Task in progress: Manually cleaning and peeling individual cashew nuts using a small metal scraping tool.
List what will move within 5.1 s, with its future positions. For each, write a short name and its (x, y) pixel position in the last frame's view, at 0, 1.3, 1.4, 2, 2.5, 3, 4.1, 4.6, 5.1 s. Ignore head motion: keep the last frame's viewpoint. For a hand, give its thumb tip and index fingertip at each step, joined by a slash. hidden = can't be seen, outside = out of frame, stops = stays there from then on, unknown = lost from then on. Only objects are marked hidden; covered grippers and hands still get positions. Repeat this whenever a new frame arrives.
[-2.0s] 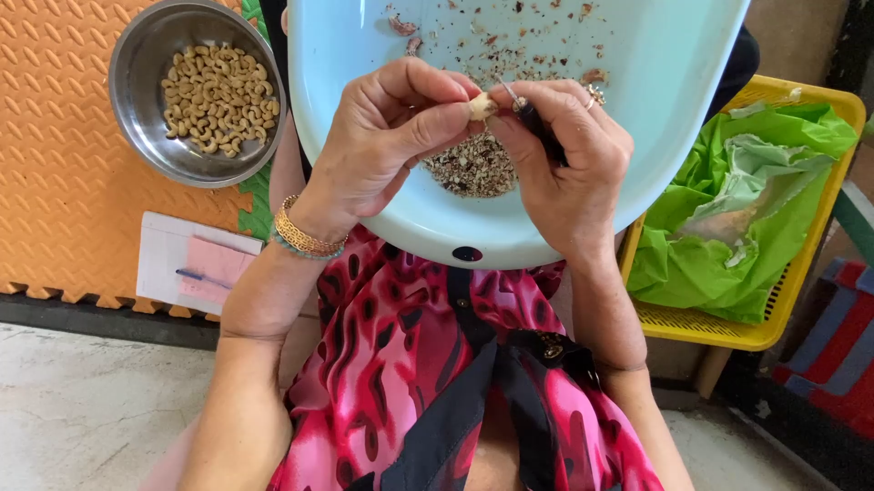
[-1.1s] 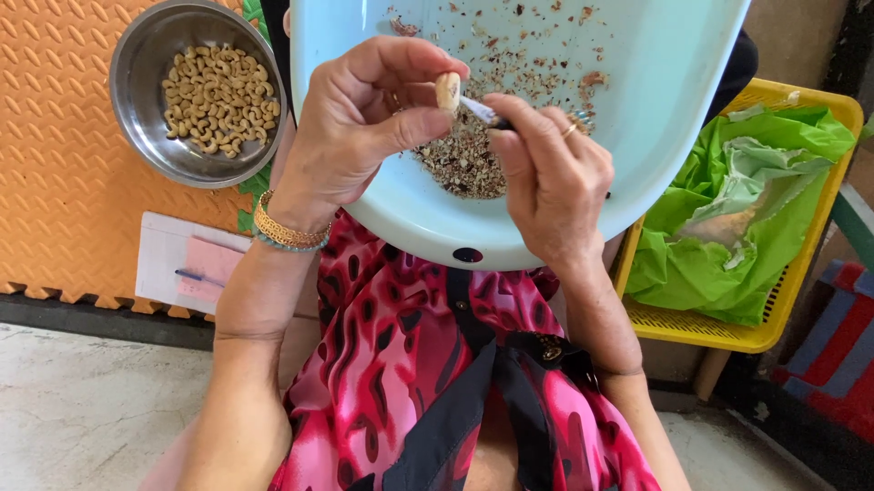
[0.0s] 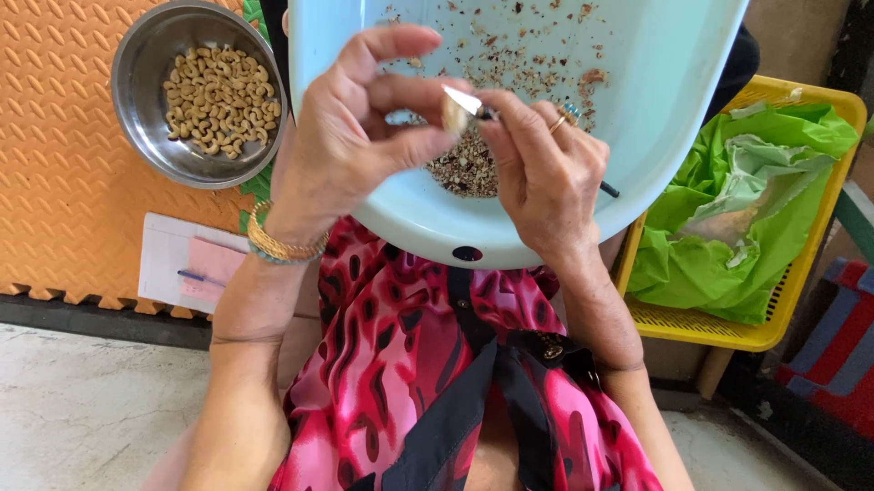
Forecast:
small black-handled scraping knife: (488, 113) (485, 122) (485, 121) (488, 119) (486, 124) (500, 133) (490, 123) (483, 127) (483, 126)
pale cashew nut: (455, 115) (444, 93) (444, 94) (447, 110) (444, 106) (461, 113) (454, 102) (449, 105) (448, 105)
left hand: (454, 136)/(436, 46) (451, 117)/(425, 53) (448, 121)/(426, 54) (442, 135)/(450, 85) (445, 131)/(439, 87) (454, 117)/(463, 95) (443, 118)/(453, 73) (444, 125)/(450, 76) (444, 131)/(442, 76)
right hand: (486, 125)/(487, 92) (483, 131)/(484, 98) (481, 129)/(483, 96) (490, 128)/(482, 101) (492, 133)/(478, 110) (472, 129)/(481, 107) (493, 131)/(485, 103) (486, 133)/(476, 112) (482, 133)/(479, 107)

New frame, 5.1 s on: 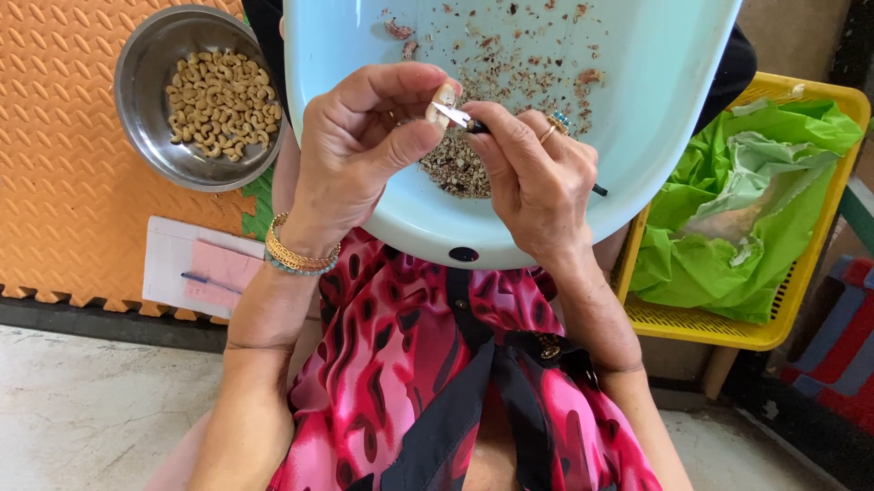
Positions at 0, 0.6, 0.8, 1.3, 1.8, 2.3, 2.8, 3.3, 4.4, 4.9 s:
small black-handled scraping knife: (477, 127) (481, 122) (497, 114) (503, 125) (515, 129) (490, 113) (479, 119) (497, 109) (511, 123) (476, 126)
pale cashew nut: (441, 106) (447, 108) (461, 106) (477, 111) (467, 116) (444, 89) (444, 99) (447, 108) (453, 109) (446, 104)
left hand: (437, 132)/(435, 77) (439, 127)/(445, 83) (424, 117)/(437, 81) (466, 118)/(457, 91) (461, 109)/(464, 93) (441, 103)/(442, 66) (438, 112)/(440, 84) (439, 124)/(449, 91) (448, 122)/(461, 74) (447, 128)/(458, 77)
right hand: (476, 134)/(472, 107) (482, 131)/(477, 98) (504, 125)/(491, 98) (473, 124)/(487, 100) (468, 130)/(489, 125) (492, 123)/(485, 95) (478, 128)/(477, 98) (500, 119)/(491, 95) (510, 140)/(499, 97) (477, 131)/(468, 107)

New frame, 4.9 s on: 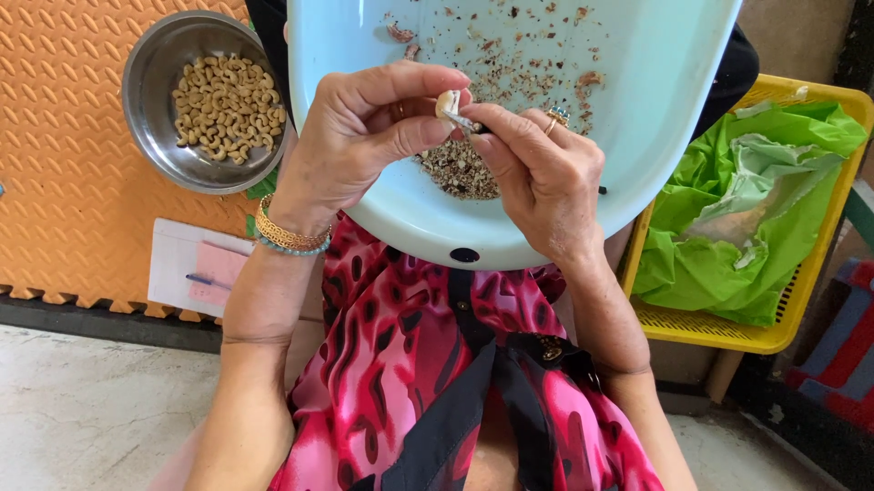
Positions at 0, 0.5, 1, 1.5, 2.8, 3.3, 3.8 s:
small black-handled scraping knife: (478, 128) (473, 131) (473, 129) (491, 111) (680, 91) (682, 102) (691, 98)
pale cashew nut: (448, 106) (446, 109) (443, 117) (447, 128) hidden hidden hidden
left hand: (449, 130)/(460, 80) (447, 132)/(459, 89) (439, 137)/(450, 94) (438, 147)/(460, 108) (472, 137)/(479, 147) (180, 72)/(186, 62) (510, 50)/(494, 66)
right hand: (478, 133)/(470, 110) (473, 137)/(470, 107) (470, 130)/(476, 107) (491, 119)/(499, 87) (717, 75)/(669, 61) (741, 65)/(684, 99) (747, 74)/(699, 51)

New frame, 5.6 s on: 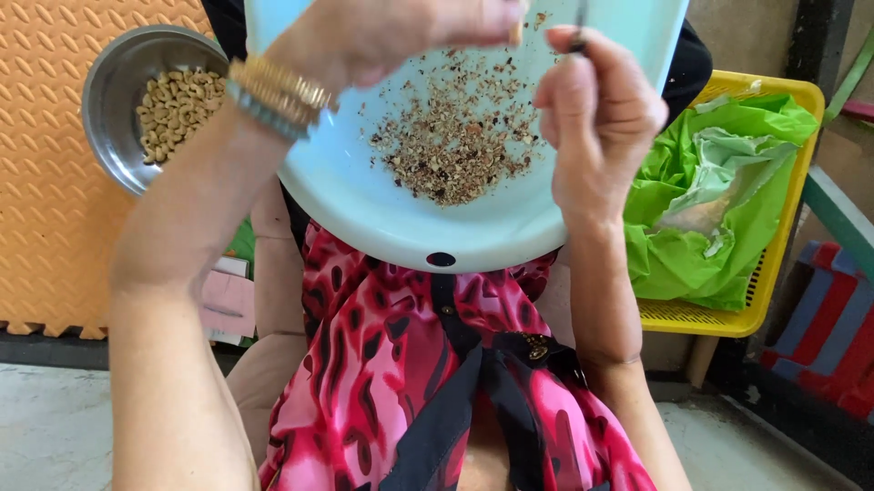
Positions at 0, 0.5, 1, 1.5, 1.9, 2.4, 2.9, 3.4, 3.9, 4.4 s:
small black-handled scraping knife: (578, 45) (498, 98) (494, 98) (489, 97) (494, 92) (485, 89) (505, 87) (508, 91) (476, 94) (477, 95)
pale cashew nut: (516, 30) (479, 78) (449, 75) (454, 77) (455, 75) (443, 69) (473, 75) (451, 83) (440, 70) (441, 67)
left hand: (520, 26)/(528, 19) (473, 110)/(501, 50) (447, 95)/(439, 56) (451, 89)/(446, 64) (448, 82)/(449, 67) (446, 77)/(446, 55) (460, 91)/(457, 88) (444, 101)/(432, 62) (433, 84)/(416, 71) (431, 86)/(405, 61)
right hand: (575, 62)/(555, 40) (502, 114)/(488, 82) (501, 114)/(486, 78) (497, 114)/(481, 72) (501, 108)/(487, 66) (493, 105)/(480, 68) (482, 104)/(492, 56) (495, 105)/(492, 69) (483, 112)/(469, 79) (482, 108)/(464, 80)

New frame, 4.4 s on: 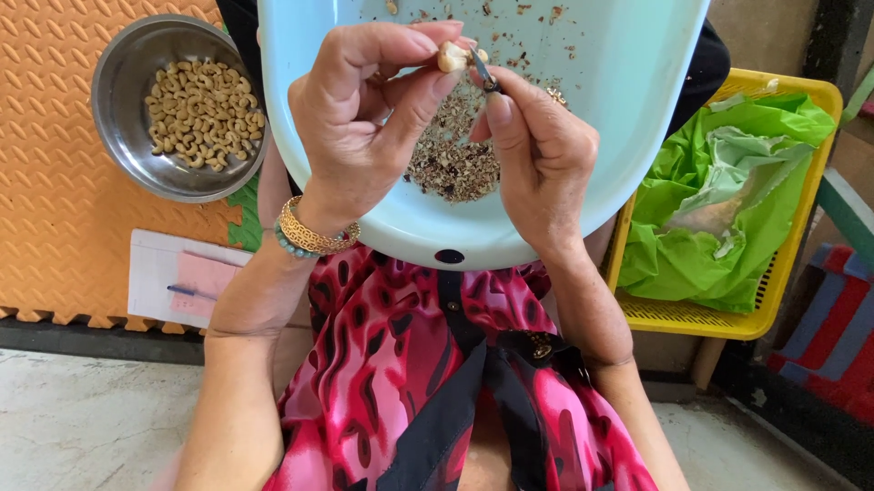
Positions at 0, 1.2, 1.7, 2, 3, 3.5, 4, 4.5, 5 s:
small black-handled scraping knife: (492, 87) (496, 100) (495, 119) (511, 115) (485, 119) (485, 114) (482, 115) (516, 114) (520, 118)
pale cashew nut: (457, 57) (459, 78) (462, 88) (477, 107) (454, 90) (450, 95) (445, 88) (463, 103) (470, 116)
left hand: (446, 77)/(420, 51) (447, 78)/(452, 59) (452, 91)/(452, 70) (459, 110)/(462, 95) (445, 119)/(406, 75) (441, 118)/(380, 63) (432, 108)/(379, 51) (450, 123)/(419, 78) (456, 124)/(450, 108)
right hand: (497, 101)/(479, 72) (504, 112)/(489, 81) (471, 123)/(482, 85) (483, 115)/(496, 92) (484, 131)/(482, 100) (485, 122)/(480, 94) (482, 122)/(478, 94) (487, 112)/(494, 90) (487, 107)/(491, 98)

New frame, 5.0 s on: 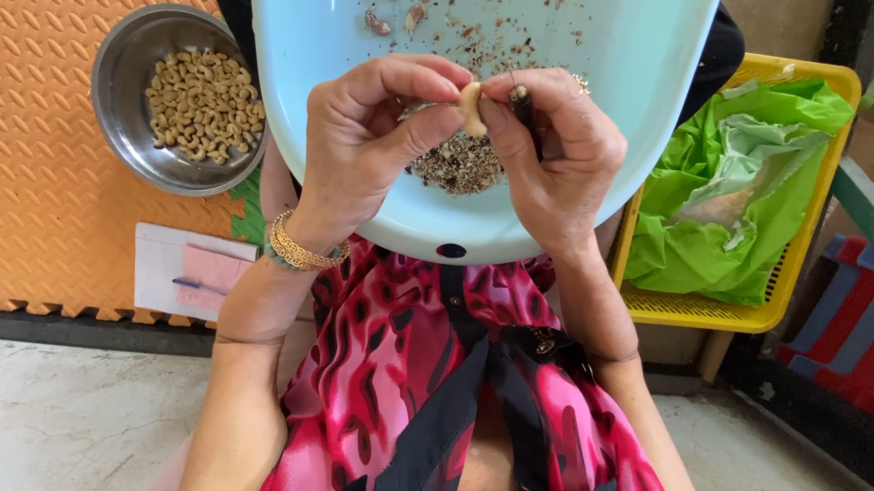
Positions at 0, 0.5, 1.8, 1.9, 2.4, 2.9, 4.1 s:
small black-handled scraping knife: (523, 109) (529, 120) (470, 111) (468, 113) (465, 111) (483, 100) (485, 91)
pale cashew nut: (471, 108) (466, 102) (436, 104) (436, 103) (432, 105) (434, 112) (435, 112)
left hand: (456, 116)/(450, 99) (464, 133)/(462, 90) (431, 126)/(428, 77) (434, 125)/(427, 74) (435, 128)/(423, 84) (428, 136)/(425, 88) (429, 134)/(436, 75)
right hand: (489, 98)/(493, 88) (479, 107)/(492, 96) (461, 116)/(470, 81) (463, 121)/(468, 85) (460, 117)/(466, 84) (478, 107)/(476, 74) (479, 101)/(481, 66)

